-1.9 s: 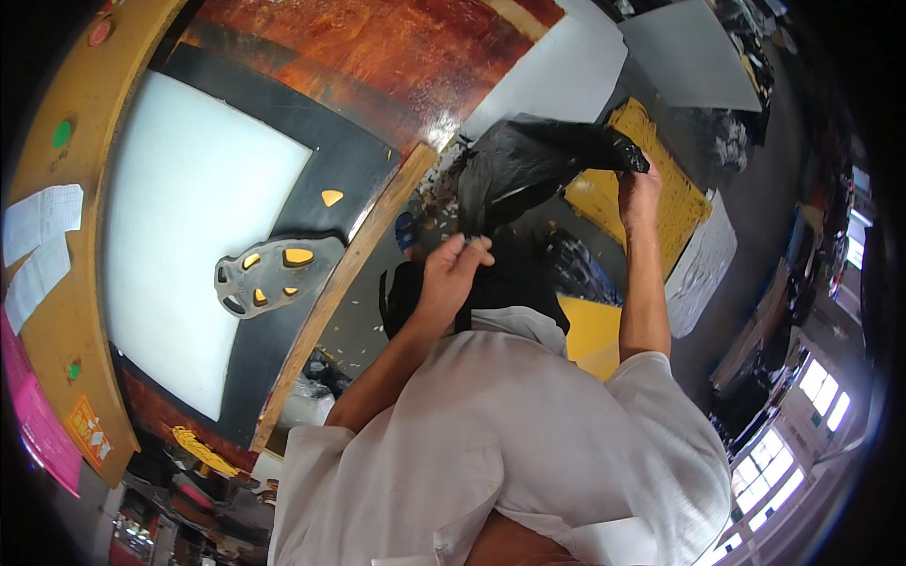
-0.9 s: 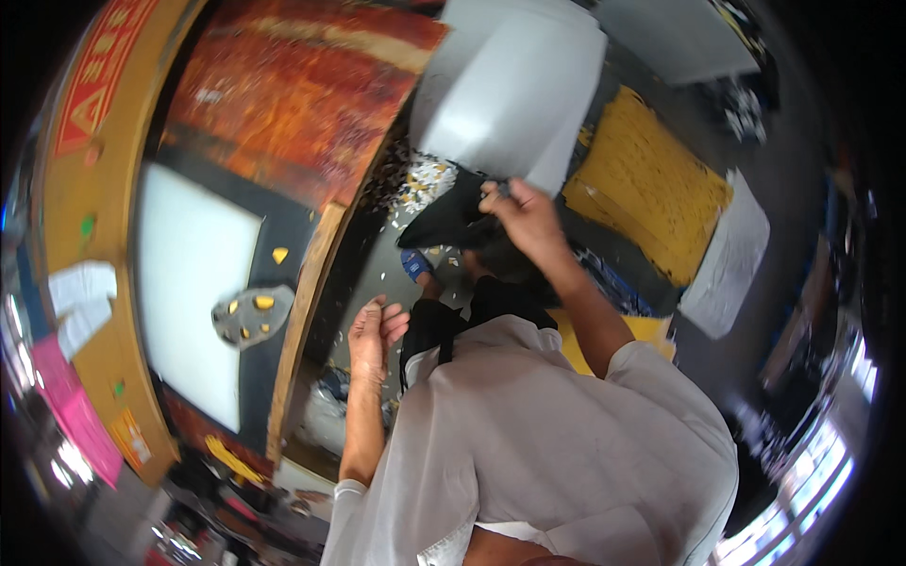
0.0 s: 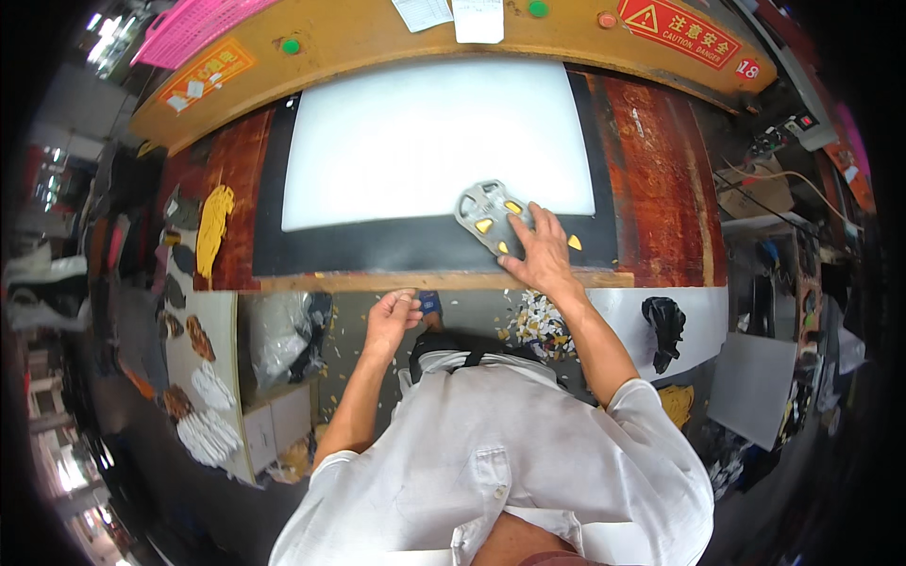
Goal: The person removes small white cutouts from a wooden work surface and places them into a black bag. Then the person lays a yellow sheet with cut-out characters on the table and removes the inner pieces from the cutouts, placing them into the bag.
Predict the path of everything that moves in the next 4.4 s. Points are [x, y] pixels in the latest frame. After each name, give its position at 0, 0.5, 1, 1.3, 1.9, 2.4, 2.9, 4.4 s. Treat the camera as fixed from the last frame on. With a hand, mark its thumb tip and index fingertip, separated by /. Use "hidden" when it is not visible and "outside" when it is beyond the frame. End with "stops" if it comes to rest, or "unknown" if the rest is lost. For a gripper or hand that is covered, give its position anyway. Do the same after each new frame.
grey metal cutting die: [494, 216] [602, 196] [634, 229] stops
yellow sheet with cut-outs: [528, 515] [528, 515] [528, 515] [528, 515] [528, 515] [511, 505] outside [403, 242]
left hand: [405, 296]/[412, 294] [428, 272]/[435, 265] [406, 256]/[405, 246] [470, 325]/[467, 308] [570, 351]/[559, 347] [536, 357]/[528, 357] [492, 537]/[509, 538] [286, 307]/[298, 306]
right hand: [506, 259]/[514, 217] [576, 220]/[617, 203] [633, 303]/[642, 298] [597, 406]/[594, 403] [551, 487]/[546, 512] [535, 528]/[529, 526] outside [532, 291]/[544, 281]

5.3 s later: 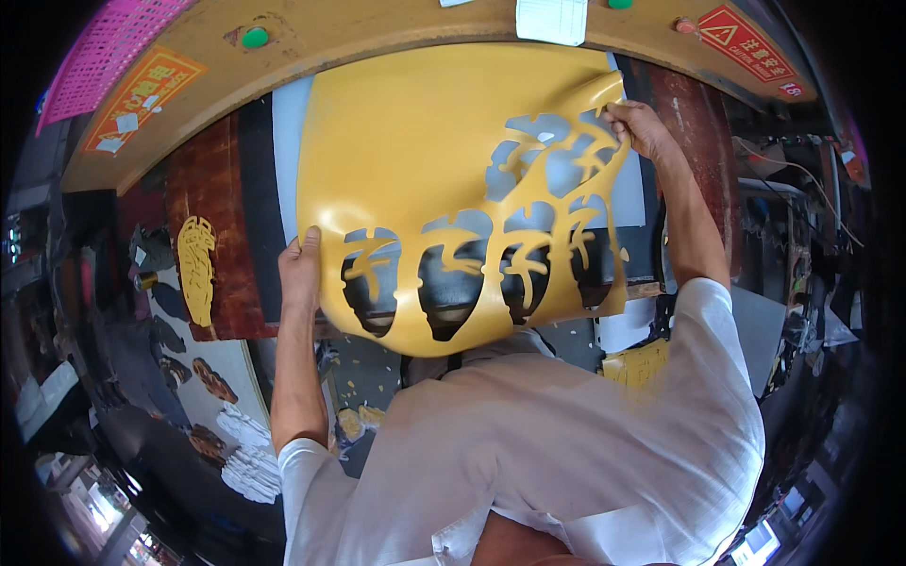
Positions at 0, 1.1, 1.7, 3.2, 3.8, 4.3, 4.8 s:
grey metal cutting die: hidden [677, 226] [700, 264] [351, 139] [353, 144] [343, 145] [329, 190]
yellow sheet with cut-outs: [460, 191] [447, 176] [438, 190] [403, 188] [403, 188] [426, 191] [447, 215]
left hand: [320, 244]/[333, 248] [308, 221]/[301, 214] [339, 284]/[318, 273] [337, 298]/[338, 295] [323, 302]/[325, 299] [349, 273]/[351, 279] [330, 307]/[328, 314]
right hand: [613, 114]/[606, 119] [659, 244]/[684, 225] [721, 260]/[707, 233] [315, 145]/[353, 106] [319, 168]/[347, 119] [566, 205]/[605, 199] [617, 289]/[620, 287]

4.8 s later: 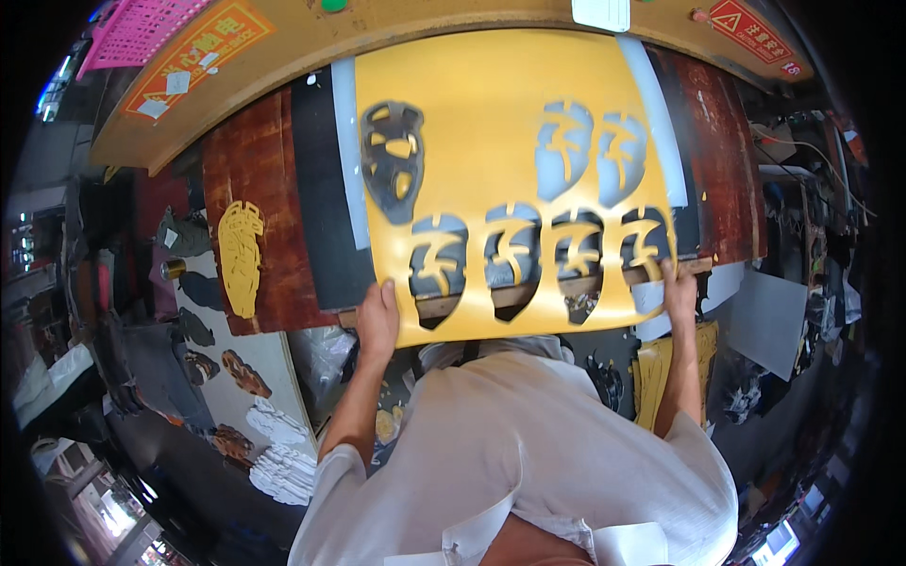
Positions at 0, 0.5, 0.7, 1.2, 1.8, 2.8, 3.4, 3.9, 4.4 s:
grey metal cutting die: [392, 158] [388, 168] [385, 170] [402, 166] [411, 163] stops
yellow sheet with cut-outs: [510, 184] [510, 175] [511, 160] [523, 152] [518, 166] stops
left hand: [388, 281]/[383, 290] [335, 170]/[336, 170] [335, 155]/[331, 165] [353, 163]/[335, 172] [334, 158]/[329, 167] [398, 242]/[379, 234] [343, 392]/[357, 392] outside [392, 280]/[394, 281]
right hand: [665, 255]/[665, 256] [666, 169]/[684, 169] [660, 158]/[672, 166] [679, 170]/[676, 180] [692, 211]/[699, 198] [667, 199]/[674, 187] [623, 183]/[627, 180] [429, 163]/[429, 144] [546, 163]/[541, 152]

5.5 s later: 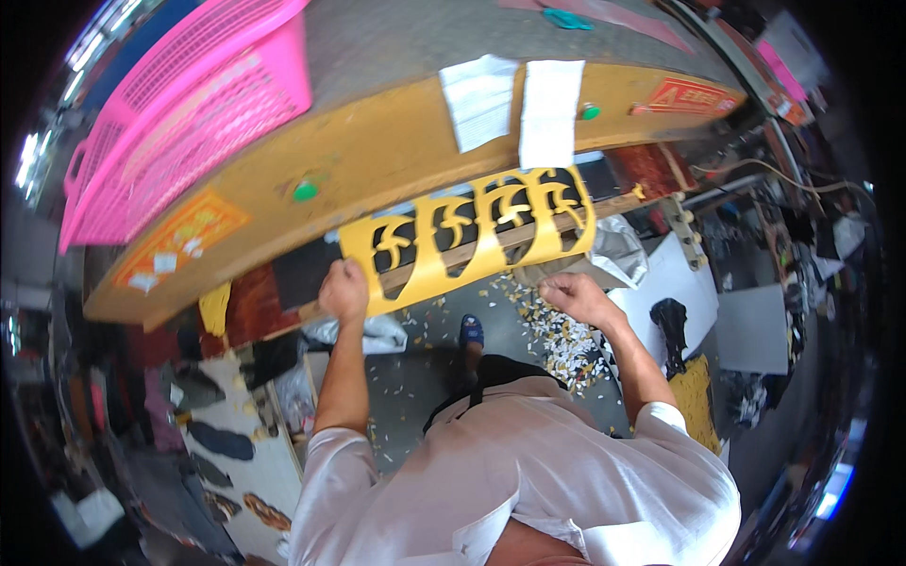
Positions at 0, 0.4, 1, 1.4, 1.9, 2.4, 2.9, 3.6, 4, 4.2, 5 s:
grey metal cutting die: hidden hidden hidden hidden [391, 279] [446, 309] [446, 303] [472, 276] [470, 277] stops
yellow sheet with cut-outs: [467, 226] [466, 235] [452, 238] [455, 237] [490, 306] stops
white cutting board: [460, 194] [458, 197] [454, 202] [451, 206] [485, 268] stops
red-brown wooden sliding table with black mat: [446, 233] [457, 240] [429, 242] [441, 254] [474, 332] stops
yellow openwork cut piece: hidden hidden hidden hidden hidden [439, 323] [433, 312] [406, 379] [411, 342] [397, 363] [406, 310]
left hand: [348, 260]/[346, 271] [342, 252]/[340, 263] [351, 253]/[348, 263] [359, 284]/[357, 292] [420, 359]/[418, 367] [431, 378]/[428, 380] [446, 313]/[456, 316] [386, 400]/[397, 404] [408, 287]/[394, 282] [403, 354]/[410, 347] [396, 268]/[398, 270]
right hand: [545, 294]/[547, 295] [607, 123]/[593, 137] [539, 195]/[551, 204] [549, 218]/[559, 225] [375, 320]/[382, 267] [437, 315]/[425, 281] [447, 303]/[428, 276] [463, 302]/[460, 262] [464, 310]/[460, 278] [463, 311]/[459, 277] [458, 314]/[454, 278]

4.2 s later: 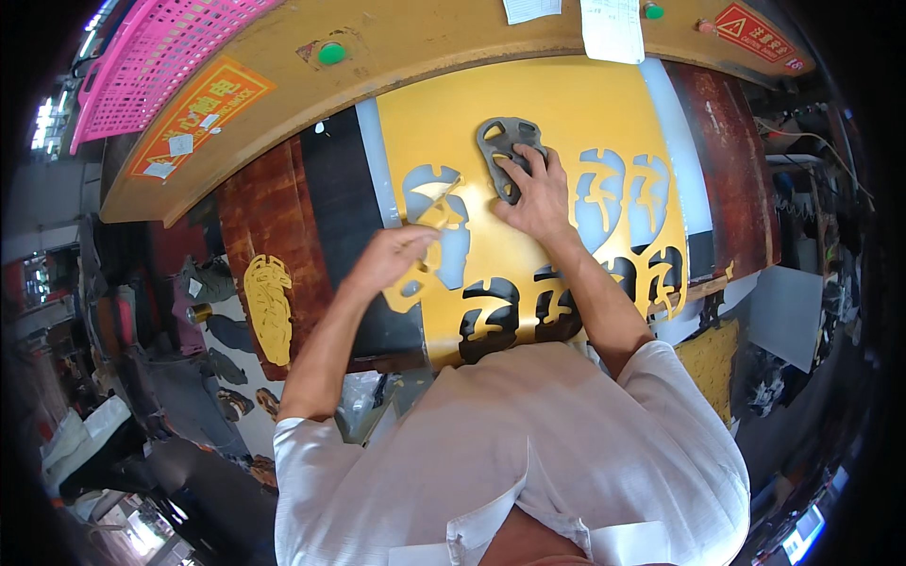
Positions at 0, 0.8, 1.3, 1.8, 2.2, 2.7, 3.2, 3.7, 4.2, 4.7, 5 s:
yellow openwork cut piece: [425, 248] [435, 194] [439, 213] [453, 253] [449, 235] [469, 251] [464, 262] [414, 260] [409, 265] [407, 275] [386, 266]
left hand: [433, 238]/[442, 232] [433, 146]/[436, 150] [461, 189]/[442, 194] [473, 241]/[473, 248] [416, 197]/[445, 214] [469, 253]/[477, 249] [445, 244]/[456, 232] [373, 234]/[383, 232] [381, 248]/[388, 251] [383, 265]/[387, 269] [368, 287]/[371, 286]
right hand: [504, 200]/[503, 162] [498, 203]/[498, 163] [493, 201]/[494, 163] [496, 194]/[496, 157] [458, 223]/[454, 203] [475, 211]/[470, 204] [463, 237]/[458, 232] [500, 245]/[499, 236] [427, 263]/[416, 247] [440, 208]/[439, 210] [474, 237]/[495, 239]

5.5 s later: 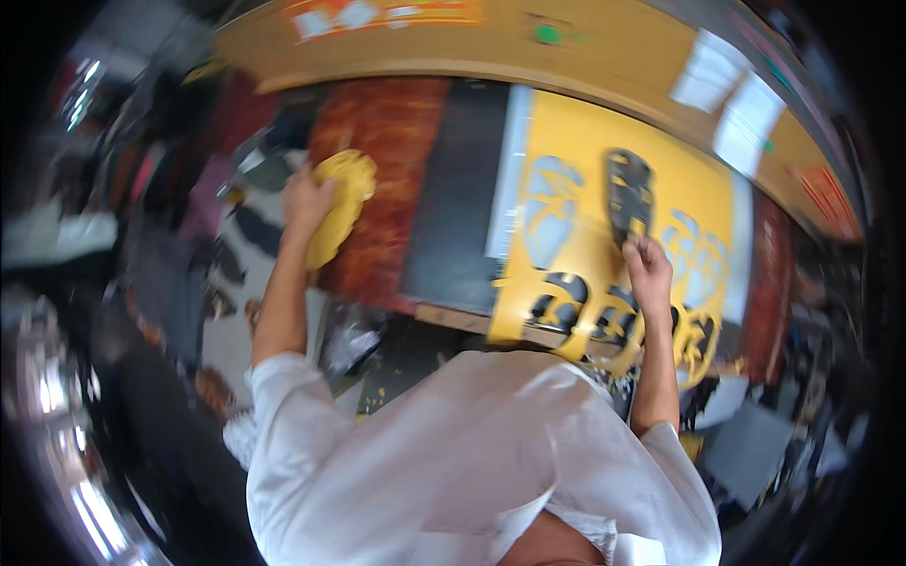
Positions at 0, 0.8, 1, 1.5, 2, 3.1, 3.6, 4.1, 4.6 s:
grey metal cutting die: [628, 201] [699, 244] [676, 225] [622, 188] hidden hidden [622, 162] [662, 221] [675, 220]
yellow sheet with cut-outs: [620, 233] [620, 233] [620, 233] [620, 233] [622, 182] [609, 177] [610, 233] stops
white cutting board: [626, 198] [626, 198] [626, 198] [626, 198] [635, 149] [609, 144] [615, 207] stops
red-brown wooden sliding table with black mat: [580, 248] [580, 248] [580, 248] [580, 248] [601, 183] [587, 183] [581, 258] stops
yellow openwork cut piece: hidden hidden hidden hidden hidden hidden hidden [643, 213] [554, 217]
left hand: [328, 171]/[317, 162] [609, 375]/[615, 366] [624, 232]/[618, 227] [536, 265]/[540, 265] [521, 168]/[512, 164] [517, 140]/[512, 141] [589, 194]/[589, 205] [648, 251]/[630, 217] [504, 231]/[503, 242]
right hand: [625, 246]/[626, 239] [679, 270]/[696, 252] [659, 251]/[675, 233] [597, 224]/[612, 203] [710, 179]/[705, 176] [672, 188]/[674, 196] [593, 197]/[609, 165] [663, 228]/[657, 203] [688, 221]/[669, 194]

